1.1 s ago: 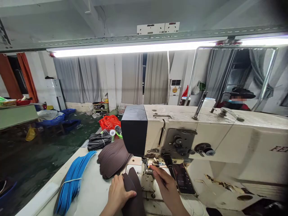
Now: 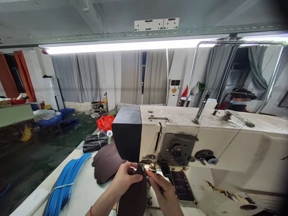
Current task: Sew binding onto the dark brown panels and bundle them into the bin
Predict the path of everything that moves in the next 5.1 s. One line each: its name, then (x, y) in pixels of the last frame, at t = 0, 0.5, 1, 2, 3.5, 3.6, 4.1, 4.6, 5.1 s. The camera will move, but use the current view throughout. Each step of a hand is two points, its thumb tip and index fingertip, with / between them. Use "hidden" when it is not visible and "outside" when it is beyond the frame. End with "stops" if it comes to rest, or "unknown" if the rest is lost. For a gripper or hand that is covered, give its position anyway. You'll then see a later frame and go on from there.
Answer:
dark brown fabric panel: (134, 193) (136, 189) (133, 181) (140, 179) (131, 195) (134, 193) (135, 186) (131, 184) (135, 175)
left hand: (142, 176)/(139, 168) (137, 206)/(131, 181) (141, 185)/(137, 168) (144, 187)/(140, 168) (139, 185)/(138, 178) (141, 184)/(139, 178) (139, 190)/(137, 180) (138, 182)/(136, 169) (142, 179)/(134, 162)

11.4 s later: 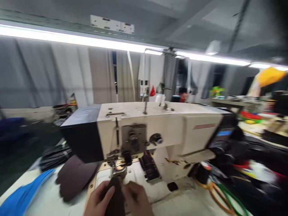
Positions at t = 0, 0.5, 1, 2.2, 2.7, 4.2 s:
dark brown fabric panel: (115, 197) (100, 208) (101, 203) (101, 192) (103, 192) (92, 174)
left hand: (116, 184)/(113, 184) (110, 172)/(107, 169) (109, 170)/(107, 167) (103, 196)/(106, 183) (107, 175)/(107, 168) (107, 171)/(104, 173)
right hand: (124, 185)/(120, 191) (124, 177)/(117, 167) (124, 176)/(116, 167) (123, 174)/(116, 167) stops

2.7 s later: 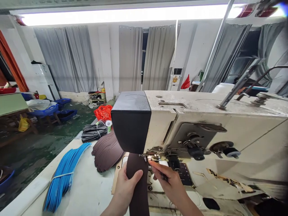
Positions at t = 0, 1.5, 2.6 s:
dark brown fabric panel: (138, 183) (126, 161) (140, 190)
left hand: (143, 168)/(139, 160) (143, 165)/(137, 164) (146, 176)/(139, 170)

